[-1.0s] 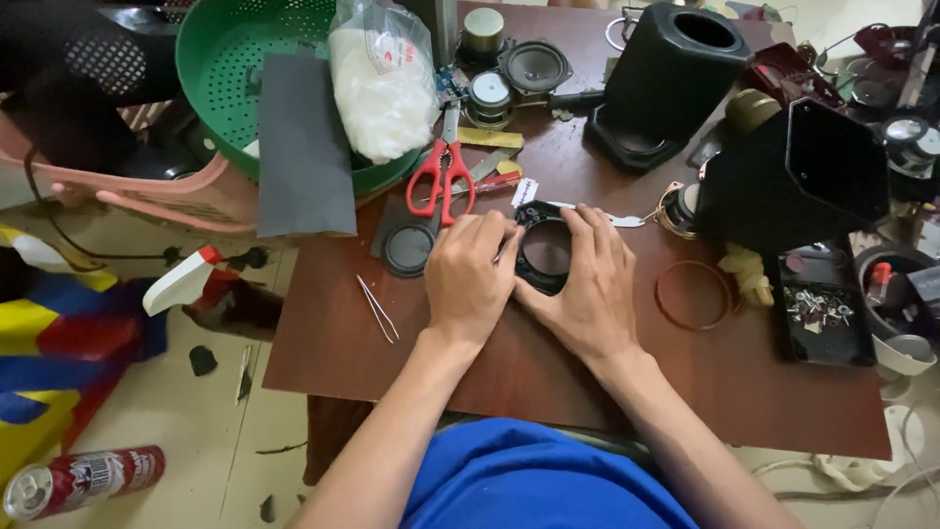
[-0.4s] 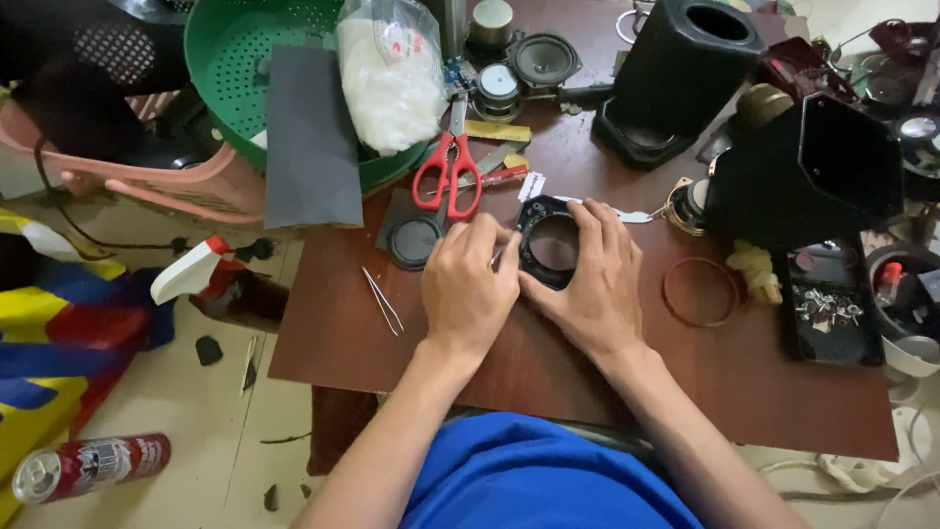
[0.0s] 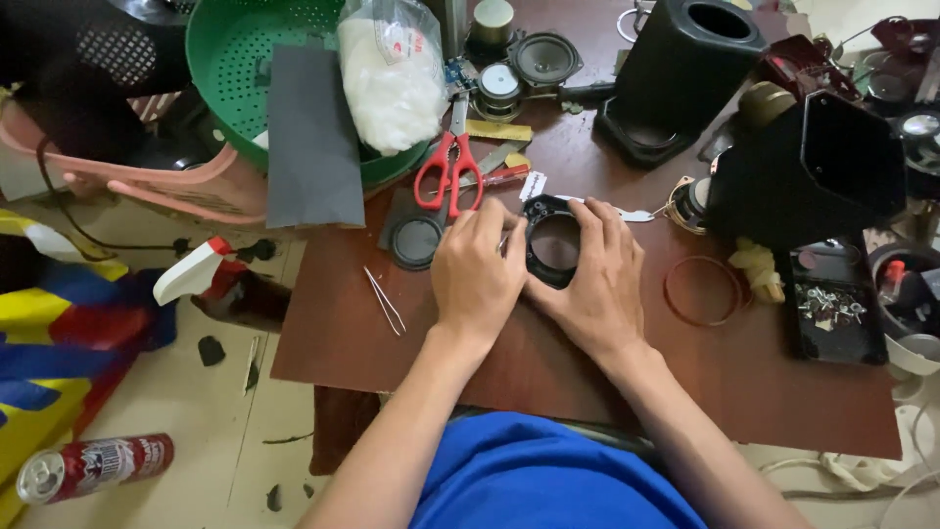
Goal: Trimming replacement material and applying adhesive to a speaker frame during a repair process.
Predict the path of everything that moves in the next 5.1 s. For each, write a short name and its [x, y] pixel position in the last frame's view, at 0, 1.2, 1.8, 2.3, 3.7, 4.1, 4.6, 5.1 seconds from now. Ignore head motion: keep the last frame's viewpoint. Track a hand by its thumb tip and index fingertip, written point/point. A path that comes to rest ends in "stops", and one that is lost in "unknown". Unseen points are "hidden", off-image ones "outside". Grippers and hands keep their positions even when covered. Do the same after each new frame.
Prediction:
black plastic speaker frame: [554, 241] [551, 248] [566, 242] [569, 224] [565, 230] [562, 241] [570, 251] [569, 255]
thin metal hand tool: [504, 242] [481, 217] [490, 249] [517, 261] [506, 213] [497, 213] [505, 245] [513, 278]
left hand: [524, 222]/[512, 230] [512, 208]/[500, 210] [515, 245]/[502, 247] [530, 238]/[521, 251] [533, 205]/[517, 209] [527, 210]/[514, 211] [538, 248]/[525, 254] [534, 254]/[524, 265]
right hand: [522, 279]/[572, 201] [516, 290]/[567, 200] [566, 302]/[604, 198] [537, 269]/[611, 187] [540, 279]/[599, 194] [546, 296]/[587, 196] [536, 295]/[613, 210] [529, 293]/[601, 213]

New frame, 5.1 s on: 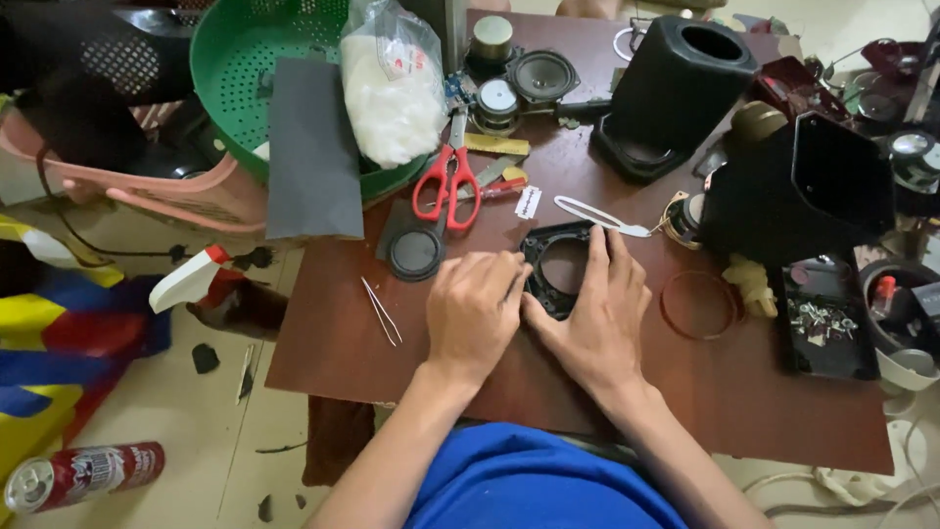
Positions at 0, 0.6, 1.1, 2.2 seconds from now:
thin metal hand tool: [510, 289] [496, 246] [497, 262] [503, 235]
left hand: [531, 265]/[521, 277] [531, 245]/[518, 246] [531, 257]/[513, 258] [542, 231]/[530, 228]
right hand: [526, 303]/[596, 224] [543, 321]/[582, 218] [550, 325]/[579, 219] [550, 328]/[589, 216]

